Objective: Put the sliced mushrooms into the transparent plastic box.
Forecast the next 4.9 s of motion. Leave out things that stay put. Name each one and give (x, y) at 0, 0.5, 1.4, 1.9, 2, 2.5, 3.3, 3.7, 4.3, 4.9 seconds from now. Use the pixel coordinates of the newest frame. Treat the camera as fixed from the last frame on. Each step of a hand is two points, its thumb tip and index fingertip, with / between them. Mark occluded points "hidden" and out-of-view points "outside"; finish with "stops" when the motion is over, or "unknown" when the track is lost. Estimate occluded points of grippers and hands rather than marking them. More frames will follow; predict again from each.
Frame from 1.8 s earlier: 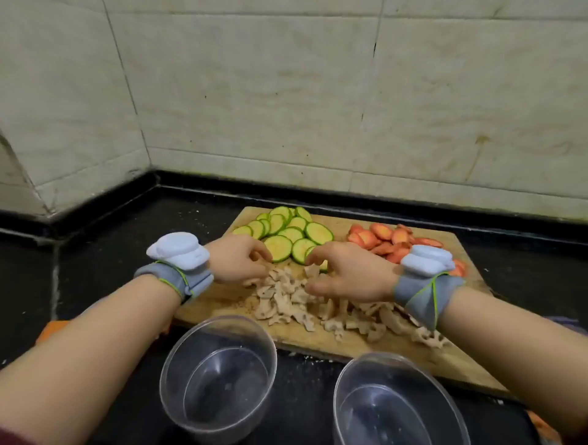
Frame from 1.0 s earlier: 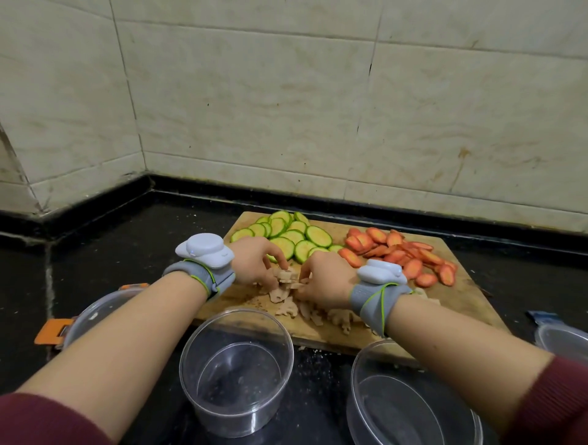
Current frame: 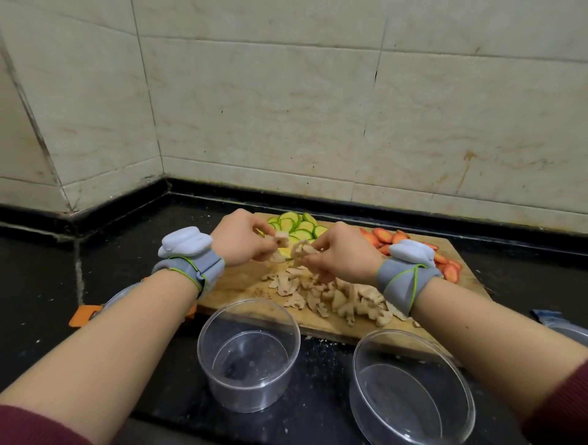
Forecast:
handful of pale mushroom slices: (292, 247) (257, 319) (254, 342) (280, 359) (280, 359) (280, 359) (280, 359) (280, 359) (280, 359) hidden
handful of pale mushroom slices: hidden hidden hidden hidden hidden (307, 273) (298, 268) (294, 265) (299, 264) (280, 353)
left hand: (275, 247)/(275, 239) (240, 323)/(245, 312) (251, 357)/(229, 339) (265, 352)/(268, 349) (270, 316)/(273, 317) (300, 289)/(289, 254) (287, 268)/(289, 263) (281, 264)/(281, 255) (289, 273)/(288, 261) (275, 352)/(274, 329)
right hand: (299, 259)/(309, 268) (264, 336)/(281, 332) (277, 344)/(267, 342) (307, 344)/(281, 347) (309, 326)/(288, 328) (322, 272)/(320, 252) (314, 280)/(310, 270) (316, 266)/(310, 266) (309, 264)/(306, 258) (294, 339)/(285, 323)

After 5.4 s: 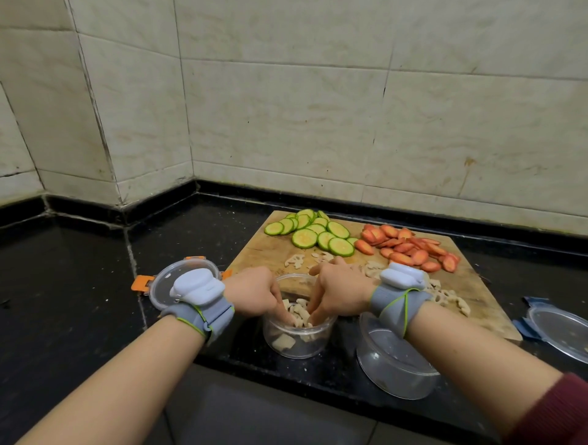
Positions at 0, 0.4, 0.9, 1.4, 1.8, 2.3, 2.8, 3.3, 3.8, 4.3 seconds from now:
handful of pale mushroom slices: hidden hidden (357, 279) (357, 279) (356, 276) (357, 269) (334, 249) (305, 300) (297, 316) (297, 316)
left hand: (295, 318)/(286, 315) (305, 325)/(292, 321) (325, 267)/(321, 265) (359, 283)/(348, 262) (352, 275)/(351, 265) (341, 264)/(345, 254) (323, 264)/(322, 243) (300, 304)/(311, 282) (292, 303)/(294, 300) (283, 302)/(287, 315)
right hand: (306, 320)/(305, 307) (310, 319)/(310, 309) (379, 254)/(378, 248) (368, 282)/(370, 262) (374, 277)/(378, 269) (387, 267)/(372, 264) (350, 260)/(347, 252) (313, 294)/(309, 278) (313, 315)/(310, 304) (310, 322)/(303, 321)

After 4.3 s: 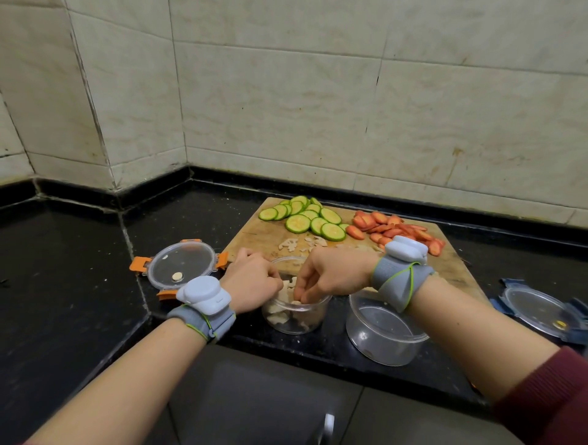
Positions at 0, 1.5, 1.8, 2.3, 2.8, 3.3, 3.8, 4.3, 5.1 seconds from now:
handful of pale mushroom slices: hidden (403, 264) (403, 264) (404, 263) (407, 263) (395, 245) (311, 249) (304, 288) (301, 291)
left hand: (278, 281)/(281, 293) (381, 261)/(377, 256) (400, 276)/(375, 263) (385, 269)/(392, 263) (389, 267)/(387, 262) (377, 248)/(373, 244) (308, 265)/(298, 257) (303, 289)/(299, 274) (296, 290)/(289, 285)
right hand: (302, 298)/(296, 298) (420, 275)/(421, 255) (408, 282)/(426, 265) (410, 277)/(425, 264) (417, 278)/(424, 266) (410, 255)/(415, 245) (321, 269)/(322, 256) (312, 282)/(310, 269) (306, 291)/(313, 281)

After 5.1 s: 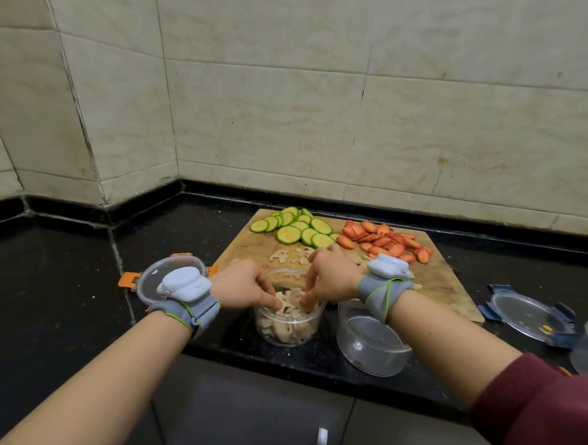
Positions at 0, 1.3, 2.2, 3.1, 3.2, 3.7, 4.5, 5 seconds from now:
handful of pale mushroom slices: hidden (303, 257) (297, 256) (293, 237) (293, 240) (285, 274) (288, 305) (288, 305)
left hand: (286, 302)/(279, 297) (296, 264)/(294, 250) (297, 264)/(293, 246) (288, 246)/(281, 230) (291, 251)/(283, 234) (287, 289)/(281, 272) (283, 297)/(279, 292) (286, 295)/(280, 292)
right hand: (296, 302)/(303, 292) (307, 269)/(302, 251) (309, 269)/(310, 261) (320, 245)/(324, 237) (316, 246)/(318, 237) (297, 285)/(295, 276) (298, 301)/(295, 291) (300, 302)/(299, 297)

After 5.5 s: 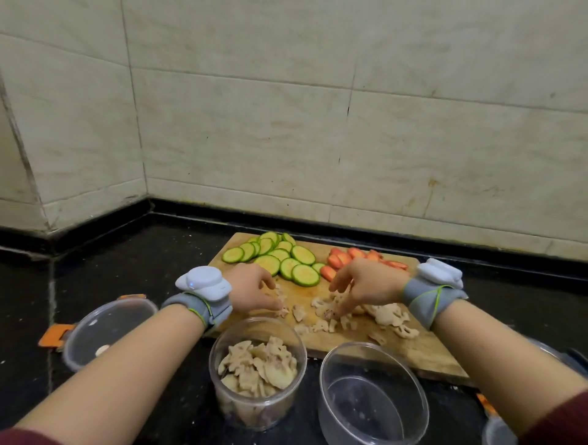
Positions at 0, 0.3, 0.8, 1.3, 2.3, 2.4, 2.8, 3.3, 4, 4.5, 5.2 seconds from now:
handful of pale mushroom slices: (317, 307) (317, 307) (318, 301) (325, 295) (268, 355) (259, 370) (259, 370) (259, 370) hidden hidden hidden
left hand: (286, 306)/(275, 286) (316, 331)/(300, 292) (303, 305)/(304, 303) (299, 301)/(300, 298) (260, 334)/(260, 325) (259, 343)/(259, 329) (254, 341)/(256, 335) (266, 303)/(269, 303) (302, 316)/(296, 295) (294, 306)/(296, 304) (286, 305)/(290, 301)
right hand: (333, 312)/(330, 290) (337, 318)/(320, 287) (327, 310)/(316, 292) (341, 283)/(327, 282) (277, 357)/(267, 330) (278, 352)/(271, 329) (276, 348)/(269, 339) (319, 278)/(317, 276) (319, 326)/(312, 297) (309, 321)/(315, 301) (326, 318)/(329, 300)

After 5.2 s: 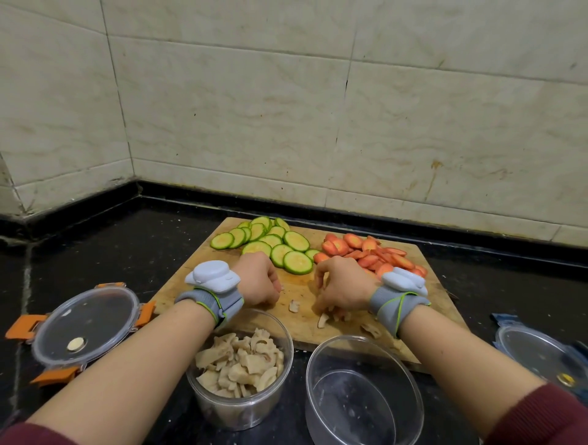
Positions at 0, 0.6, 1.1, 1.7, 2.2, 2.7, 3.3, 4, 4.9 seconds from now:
handful of pale mushroom slices: (312, 290) (269, 319) (245, 360) (245, 360) hidden hidden hidden hidden hidden
small pale mushroom pieces: hidden hidden hidden (273, 280) (273, 280) (287, 286) (280, 293) (258, 346) hidden
left hand: (275, 295)/(279, 291) (244, 312)/(244, 301) (225, 314)/(237, 306) (249, 294)/(253, 284) (272, 291)/(270, 267) (269, 285)/(270, 282) (264, 288)/(265, 282) (241, 368)/(248, 343) (333, 306)/(334, 299)
right hand: (317, 308)/(320, 290) (272, 315)/(264, 304) (267, 325)/(257, 322) (304, 278)/(302, 278) (275, 286)/(277, 280) (295, 299)/(290, 290) (282, 305)/(287, 292) (273, 353)/(265, 348) (394, 299)/(394, 294)

